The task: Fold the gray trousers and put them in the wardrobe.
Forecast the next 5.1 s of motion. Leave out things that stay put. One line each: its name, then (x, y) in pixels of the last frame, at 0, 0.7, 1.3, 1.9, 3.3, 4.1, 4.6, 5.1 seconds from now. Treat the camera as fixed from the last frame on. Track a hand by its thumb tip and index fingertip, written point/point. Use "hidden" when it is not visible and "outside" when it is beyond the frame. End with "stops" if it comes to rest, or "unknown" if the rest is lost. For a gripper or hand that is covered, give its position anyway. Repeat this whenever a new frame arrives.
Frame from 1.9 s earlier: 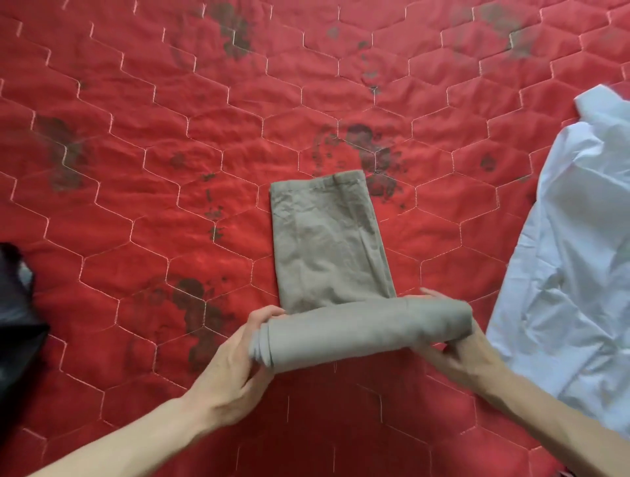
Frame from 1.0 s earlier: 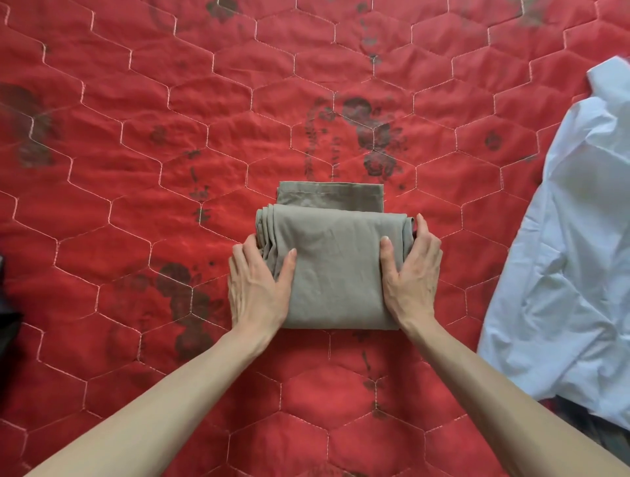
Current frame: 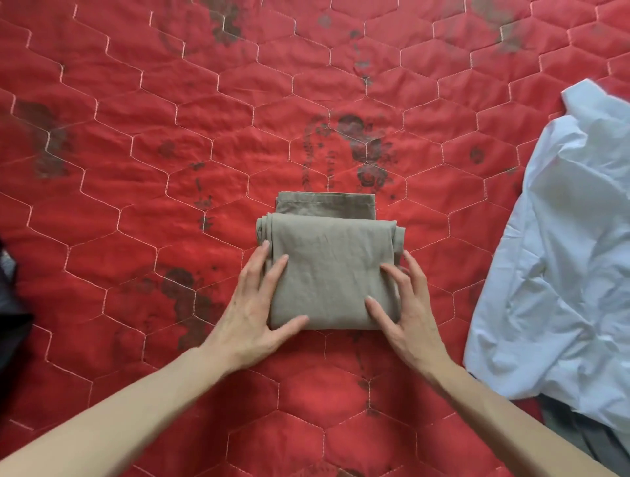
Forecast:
light gray trousers: (330, 268) (318, 292) outside hidden hidden hidden hidden hidden
left hand: (307, 322)/(283, 254) (277, 274)/(281, 279) unknown
right hand: (367, 300)/(383, 265) (355, 290)/(350, 291) unknown

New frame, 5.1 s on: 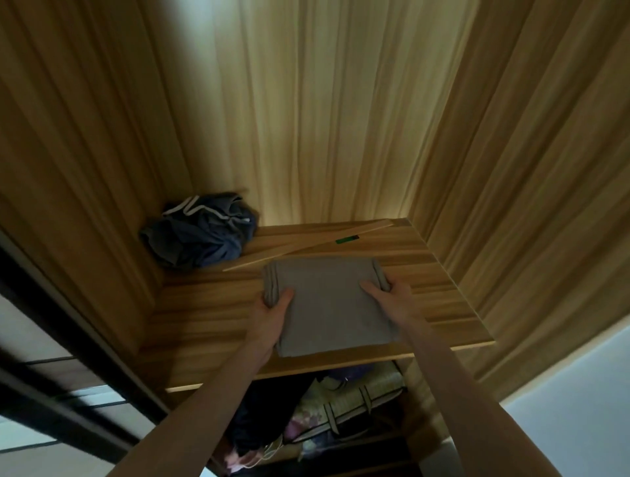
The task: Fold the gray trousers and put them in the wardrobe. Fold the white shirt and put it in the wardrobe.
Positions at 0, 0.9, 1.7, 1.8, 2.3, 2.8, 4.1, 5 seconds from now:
left hand: (291, 285)/(280, 288) (315, 316)/(303, 291) outside/(94, 431) outside unknown
right hand: (361, 281)/(365, 279) (337, 311)/(345, 289) (241, 460)/(269, 371) outside/(199, 412) unknown

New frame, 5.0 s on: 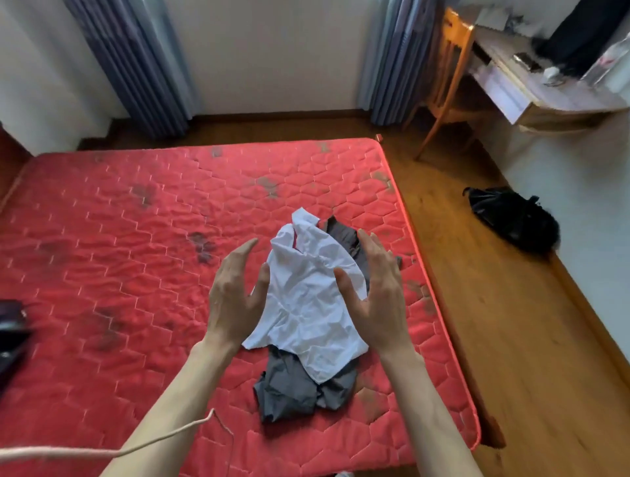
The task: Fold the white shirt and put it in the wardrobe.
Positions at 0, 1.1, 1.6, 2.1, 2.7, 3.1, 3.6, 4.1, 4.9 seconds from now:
white shirt: (307, 295) (307, 295) (306, 298) (301, 285) (311, 258) (272, 243) (294, 212) (276, 209) (56, 235)
left hand: (265, 265)/(256, 241) (294, 313)/(290, 303) (300, 349)/(299, 340) (331, 321)/(327, 315) (296, 244)/(292, 248) (235, 188)/(232, 195) (181, 114)/(184, 112) (91, 23)/(105, 68) outside
right hand: (338, 269)/(362, 233) (329, 310)/(333, 295) (356, 329)/(368, 312) (337, 306)/(329, 299) (317, 241)/(324, 239) (324, 176)/(332, 177) (314, 77)/(307, 79) (293, 75)/(276, 14) outside

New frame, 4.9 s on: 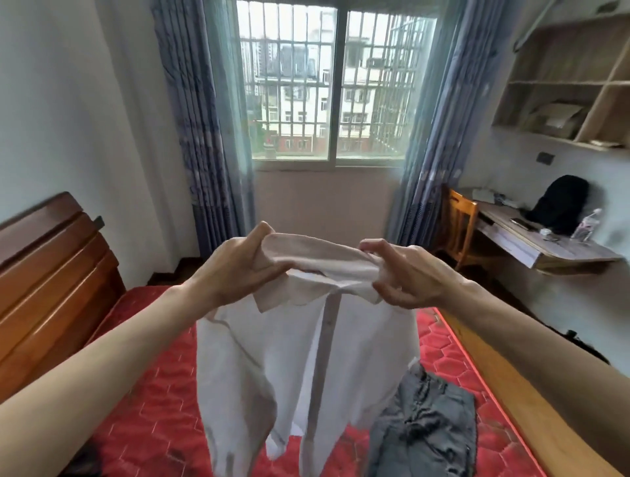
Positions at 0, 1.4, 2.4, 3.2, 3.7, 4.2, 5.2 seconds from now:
white shirt: (310, 354) (279, 335) (240, 338) (234, 313) (222, 411) (233, 424) (255, 456)
left hand: (293, 264)/(271, 248) (244, 264)/(230, 223) (172, 246)/(153, 236) (157, 248)/(149, 258) (147, 353)/(130, 366) (187, 364)/(180, 371) (229, 400)/(227, 389)
right hand: (370, 279)/(363, 245) (319, 237)/(337, 243) (309, 248)/(321, 246) (318, 248)/(339, 263) (301, 360)/(309, 377) (301, 368)/(305, 371) (291, 390)/(294, 381)

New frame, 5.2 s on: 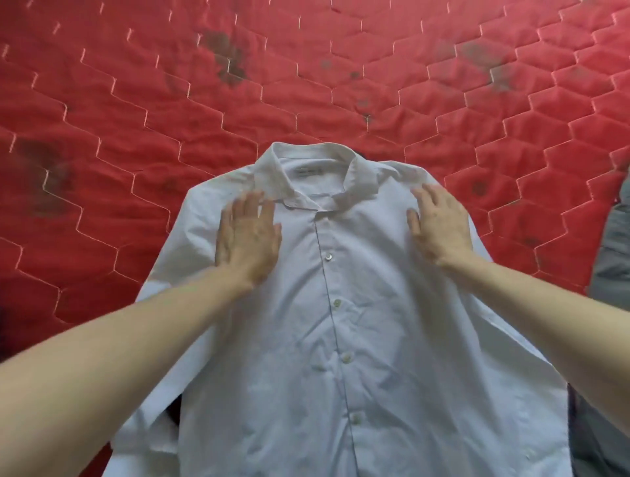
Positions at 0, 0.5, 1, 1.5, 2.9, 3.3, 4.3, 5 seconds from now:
white shirt: (340, 329) (333, 335) (348, 344) (360, 330) (383, 287) (380, 283) (398, 298) (356, 329)
left hand: (273, 224)/(267, 199) (375, 346)/(365, 303) (430, 346)/(416, 305) (448, 268)/(432, 245) (490, 240)/(457, 209) (503, 243)/(477, 203) (437, 237)/(412, 216) (301, 223)/(310, 225)
right hand: (413, 213)/(417, 194) (481, 321)/(502, 288) (559, 296)/(549, 300) (588, 265)/(592, 274) (615, 285)/(620, 252) outside outside (317, 250)/(310, 230)

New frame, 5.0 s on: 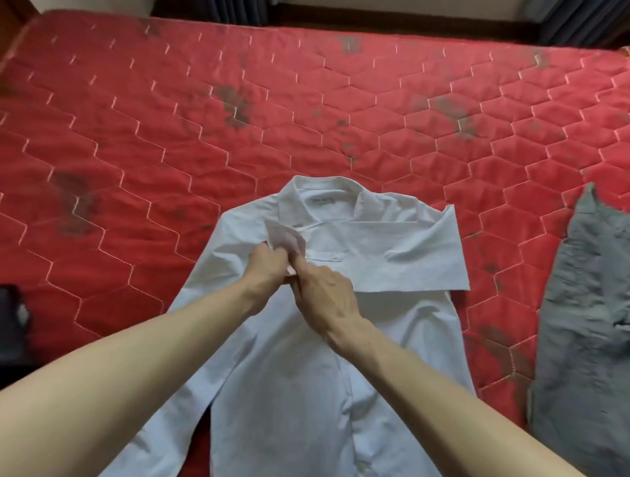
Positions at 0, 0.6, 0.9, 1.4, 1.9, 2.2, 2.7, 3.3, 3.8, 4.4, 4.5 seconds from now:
white shirt: (330, 339) (323, 341) (325, 339) (332, 332) (333, 327) (332, 323) (332, 322) (324, 330) (302, 331) (274, 345) (269, 348)
left hand: (287, 249)/(295, 250) (209, 285)/(210, 283) (214, 278)/(216, 272) (241, 247)/(244, 252) (225, 252)/(223, 267) (228, 250)/(224, 261) (230, 257)/(224, 261) (194, 298)/(191, 297) (130, 307)/(108, 329) (40, 335)/(24, 366) (34, 330)/outside
right hand: (298, 271)/(294, 254) (356, 291)/(364, 273) (404, 279)/(399, 265) (393, 308)/(396, 290) (437, 290)/(432, 287) (401, 240)/(412, 215) (409, 235)/(425, 210) (263, 282)/(255, 253) (216, 275)/(218, 253) (210, 293)/(215, 259) (214, 295)/(215, 261)

